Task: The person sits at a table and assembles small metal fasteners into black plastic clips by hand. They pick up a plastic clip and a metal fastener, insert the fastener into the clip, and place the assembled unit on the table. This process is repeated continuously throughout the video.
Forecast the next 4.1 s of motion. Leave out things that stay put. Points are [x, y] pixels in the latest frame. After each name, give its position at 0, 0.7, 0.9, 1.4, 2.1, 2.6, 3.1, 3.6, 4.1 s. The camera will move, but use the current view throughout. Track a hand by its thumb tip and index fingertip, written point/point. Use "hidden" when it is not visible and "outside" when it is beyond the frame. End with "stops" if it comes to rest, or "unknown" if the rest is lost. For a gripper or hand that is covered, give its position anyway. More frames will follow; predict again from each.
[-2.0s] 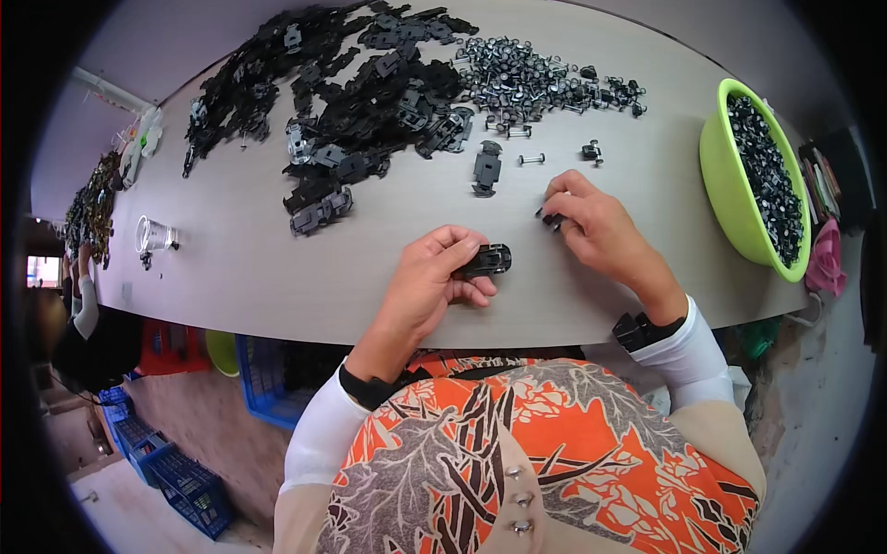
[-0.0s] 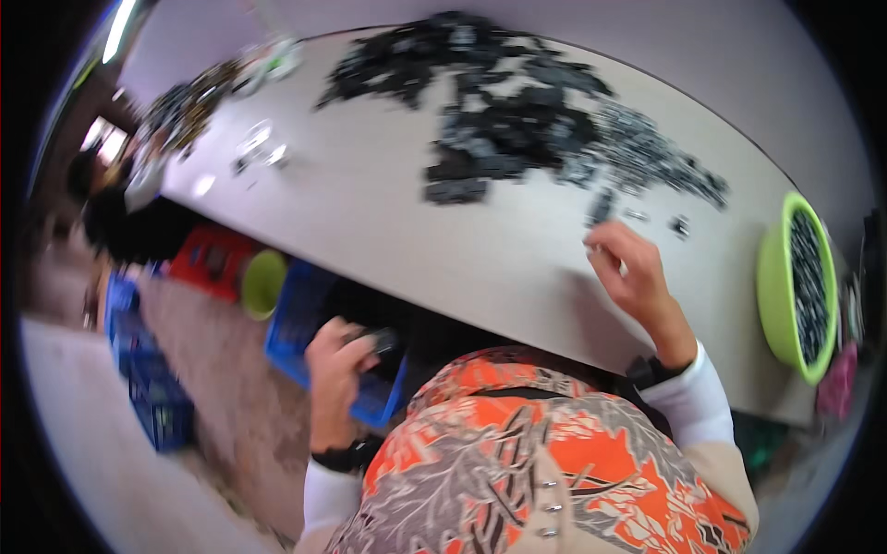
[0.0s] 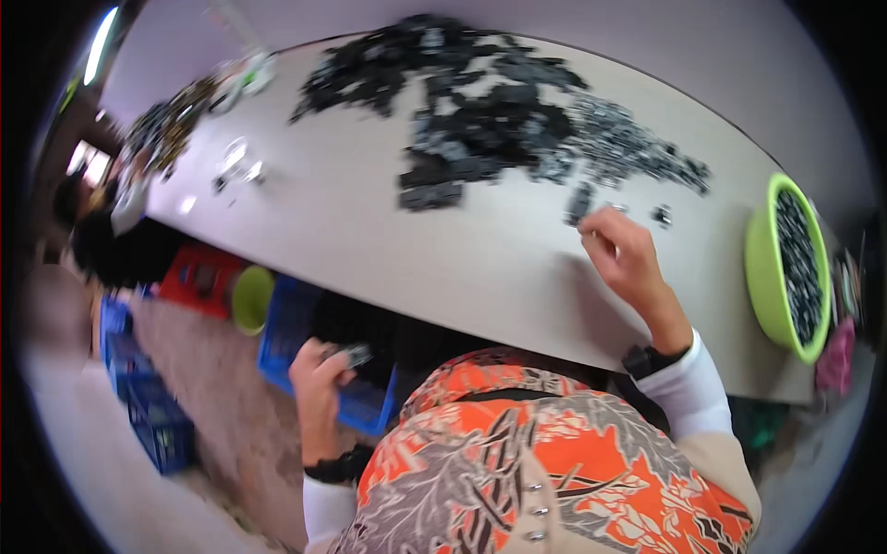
black plastic clip plate: [579, 204] [584, 197] [583, 200] [544, 250] [554, 270] [573, 291] [566, 277] [569, 282] [562, 297]
metal axle with wheels: [618, 208] [609, 223] [636, 221] [614, 242] [576, 262] [591, 289] [589, 274] hidden hidden
black fastener block with wheels: [663, 216] [663, 216] [663, 216] [663, 216] [663, 216] [663, 216] [642, 232] [586, 276] [569, 285]
left hand: [342, 355]/[332, 359] [589, 228]/[581, 210] [581, 214]/[574, 194] [549, 241]/[547, 236] [561, 257]/[558, 258] [577, 269]/[574, 274] [567, 245]/[575, 265] [567, 261]/[575, 278] [566, 287]/[558, 297]
right hand: [591, 236]/[589, 231] [618, 223]/[611, 214] [631, 227]/[631, 220] [615, 261]/[616, 234] [582, 274]/[571, 238] [589, 303]/[589, 266] [643, 237]/[639, 217] [596, 292]/[595, 283] [580, 305]/[579, 296]

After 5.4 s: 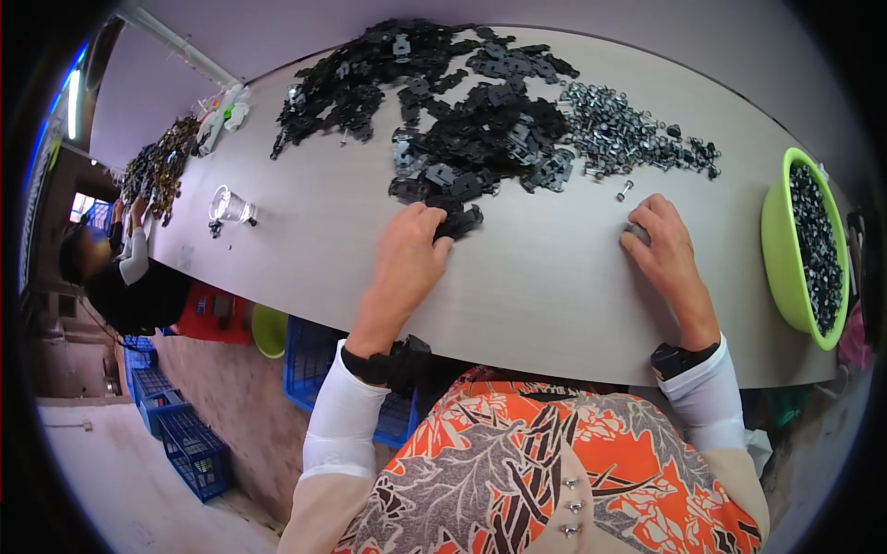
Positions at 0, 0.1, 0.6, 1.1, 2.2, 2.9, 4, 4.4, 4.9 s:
black plastic clip plate: [460, 222] [485, 227] [576, 281] [577, 310] [575, 297] [579, 273] [591, 301] [600, 305] [583, 297]
metal axle with wheels: [633, 231] [635, 233] [598, 278] [597, 311] [592, 292] [592, 271] [607, 300] [613, 305] [596, 299]
left hand: [443, 236]/[442, 212] [465, 239]/[462, 219] [585, 265]/[582, 269] [585, 282]/[581, 298] [580, 277]/[577, 291] [576, 275]/[576, 266] [587, 287]/[590, 290] [594, 291]/[596, 293] [581, 284]/[586, 287]
right hand: [632, 236]/[635, 221] [632, 240]/[634, 224] [607, 292]/[602, 260] [602, 322]/[601, 307] [658, 159]/[655, 145] [651, 273]/[653, 257] [607, 317]/[609, 284] [618, 324]/[636, 280] [653, 267]/[652, 247]

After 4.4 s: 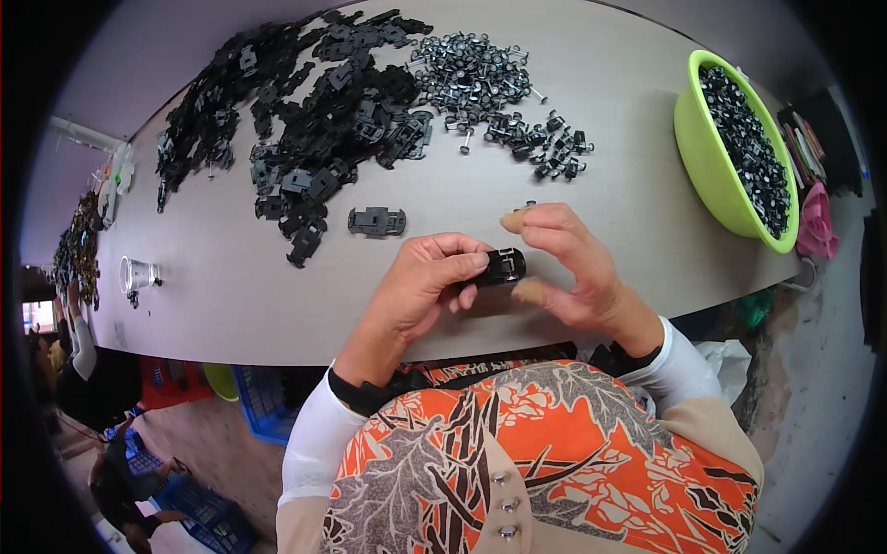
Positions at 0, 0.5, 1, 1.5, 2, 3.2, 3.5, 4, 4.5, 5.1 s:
black plastic clip plate: [495, 267] [475, 264] [474, 271] [478, 280] [438, 292] hidden hidden hidden hidden hidden
black plastic clip plate: [376, 220] [376, 220] [376, 220] [376, 220] [376, 220] [393, 218] [397, 252] [452, 264] [484, 281] [481, 278]
metal axle with wheels: [510, 263] [491, 261] hidden hidden hidden hidden hidden hidden hidden hidden
metal axle with wheels: hidden hidden hidden hidden hidden hidden hidden [465, 263] [498, 278] [500, 277]
black fastener block with wheels: [527, 208] [527, 208] [485, 266] [480, 275] hidden hidden hidden hidden hidden hidden
left hand: [482, 255]/[487, 255] [467, 251]/[476, 252] [458, 240]/[485, 250] [463, 262]/[467, 281] [456, 298]/[442, 299] [391, 229]/[394, 210] [395, 238]/[405, 228] [454, 258]/[451, 250] [480, 252]/[480, 265] [474, 250]/[478, 269]
right hand: [519, 284]/[520, 234] [548, 210]/[539, 188] [502, 266]/[495, 262] [503, 284]/[502, 284] [468, 315]/[446, 303] [467, 148]/[466, 136] [485, 183]/[488, 174] [483, 273]/[454, 244] [512, 286]/[497, 264] [511, 285]/[501, 265]

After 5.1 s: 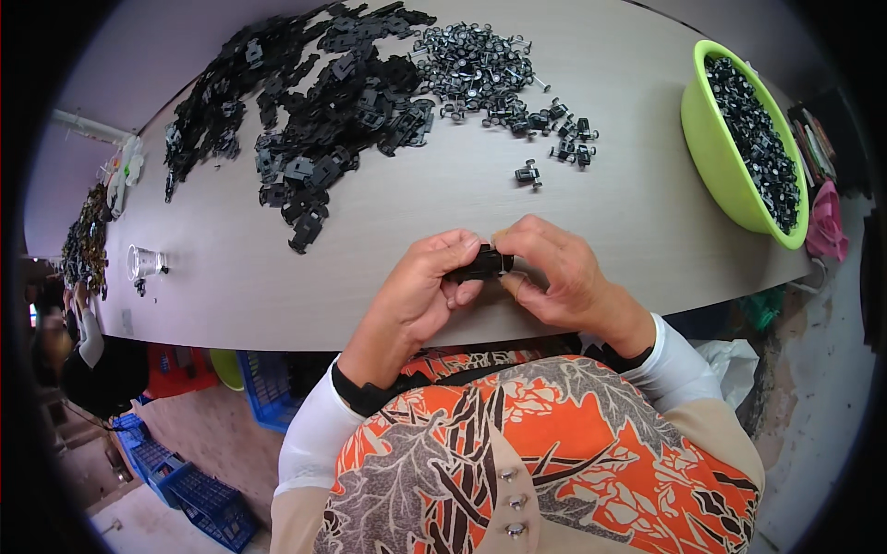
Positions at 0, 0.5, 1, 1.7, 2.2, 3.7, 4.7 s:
black plastic clip plate: [481, 263] [468, 248] [460, 247] [462, 269] [327, 351] hidden hidden
black plastic clip plate: hidden hidden [304, 229] [304, 229] [304, 229] [426, 232] [474, 259]
metal axle with wheels: [500, 263] [484, 244] hidden hidden hidden hidden hidden
metal axle with wheels: hidden hidden hidden hidden hidden [480, 201] [489, 255]
black fastener block with wheels: [527, 175] [500, 207] [469, 245] [464, 263] hidden hidden hidden
left hand: [474, 235]/[478, 255] [458, 226]/[467, 241] [436, 223]/[470, 237] [458, 258]/[452, 277] [331, 353]/[321, 350] [435, 232]/[434, 225] [469, 244]/[473, 248]
right hand: [511, 272]/[500, 250] [524, 209]/[513, 186] [490, 248]/[482, 246] [487, 274]/[479, 273] [521, 217]/[505, 198] [497, 213]/[476, 186] [606, 165]/[601, 150]

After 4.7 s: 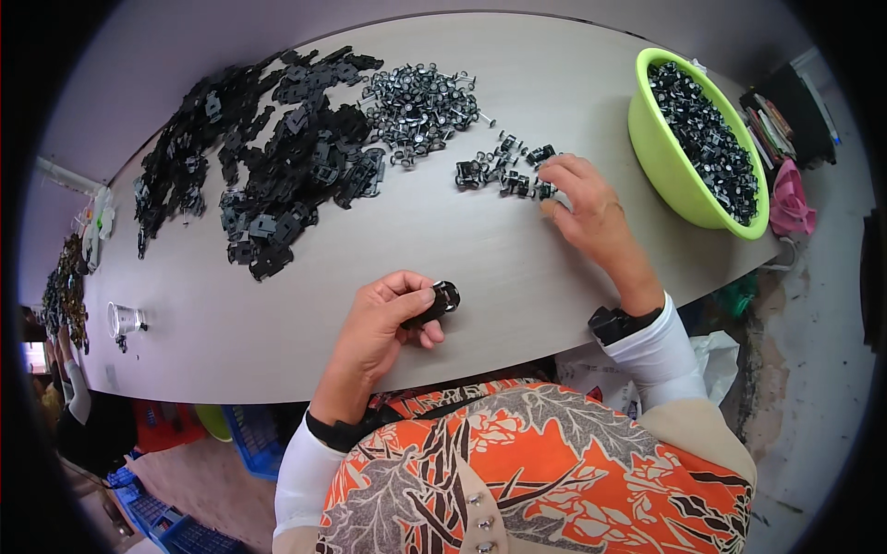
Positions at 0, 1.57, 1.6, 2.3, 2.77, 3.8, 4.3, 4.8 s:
black plastic clip plate: [432, 303] [426, 324] [425, 323] [302, 425] hidden hidden hidden hidden
black plastic clip plate: hidden hidden hidden hidden hidden [381, 254] [374, 256] [413, 288]
metal axle with wheels: hidden hidden hidden hidden hidden hidden [463, 254] [457, 237]
black fastener block with wheels: [546, 190] [427, 316] [427, 315] hidden hidden hidden hidden hidden
black fastener block with wheels: hidden hidden hidden [537, 183] [494, 194] hidden hidden hidden
left hand: [429, 287]/[433, 290] [423, 303]/[440, 318] [424, 304]/[440, 319] [304, 425]/[290, 434] [292, 318]/[287, 323] [373, 260]/[373, 238] [372, 271]/[368, 249] [412, 287]/[411, 277]
right hand: [555, 191]/[548, 178] [449, 332]/[453, 328] [447, 334]/[452, 330] [536, 186]/[529, 175] [507, 195]/[503, 191] [469, 251]/[462, 250] [472, 259]/[461, 243] [463, 257]/[451, 230]

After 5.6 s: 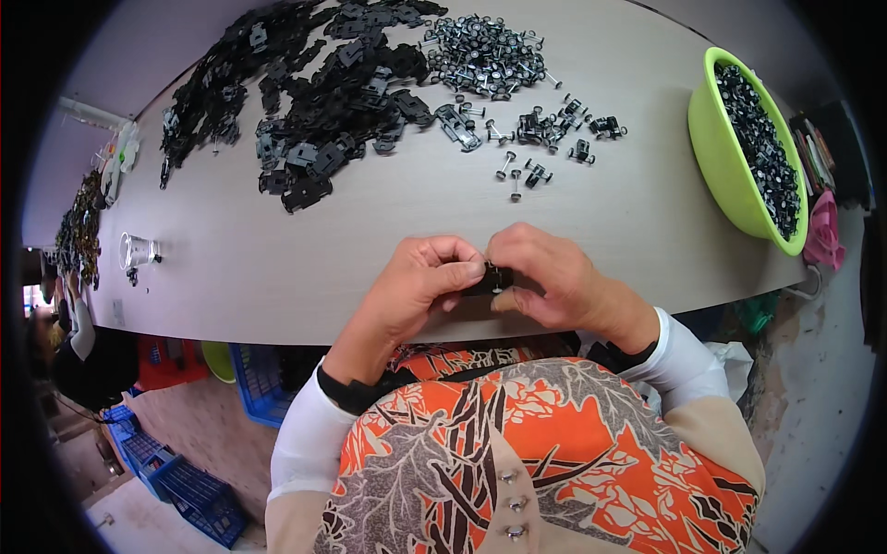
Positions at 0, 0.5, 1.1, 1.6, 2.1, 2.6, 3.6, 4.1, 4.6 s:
black plastic clip plate: [486, 280] [446, 274] [476, 263] [482, 262] [468, 271] [470, 285] hidden hidden hidden
black plastic clip plate: [459, 126] [459, 126] [459, 126] [459, 126] [459, 126] [459, 126] [459, 126] [460, 152] [414, 160]
metal axle with wheels: [496, 278] [462, 269] [495, 257] [503, 259] hidden hidden hidden hidden hidden
black fastener block with wheels: [536, 176] [536, 176] [574, 194] [566, 212] [473, 267] [469, 276] hidden hidden hidden
metal axle with wheels: [516, 186] [516, 186] [516, 186] [516, 186] [516, 186] [516, 186] [516, 186] [526, 193] [477, 273]
metal axle with wheels: hidden hidden [520, 182] [520, 182] [520, 182] [520, 182] [527, 183] [541, 181] [548, 206]
left hand: [479, 263]/[480, 267] [438, 260]/[447, 256] [466, 247]/[482, 245] [446, 230]/[487, 246] [453, 247]/[475, 263] [465, 272]/[464, 287] [377, 223]/[369, 216] [451, 165]/[438, 145] [430, 168]/[420, 155]
right hand: [502, 290]/[496, 261] [514, 255]/[503, 243] [589, 193]/[575, 179] [576, 219]/[571, 212] [497, 276]/[489, 273] [486, 293]/[475, 285] [538, 198]/[524, 176] [540, 184]/[541, 173] [553, 211]/[554, 179]

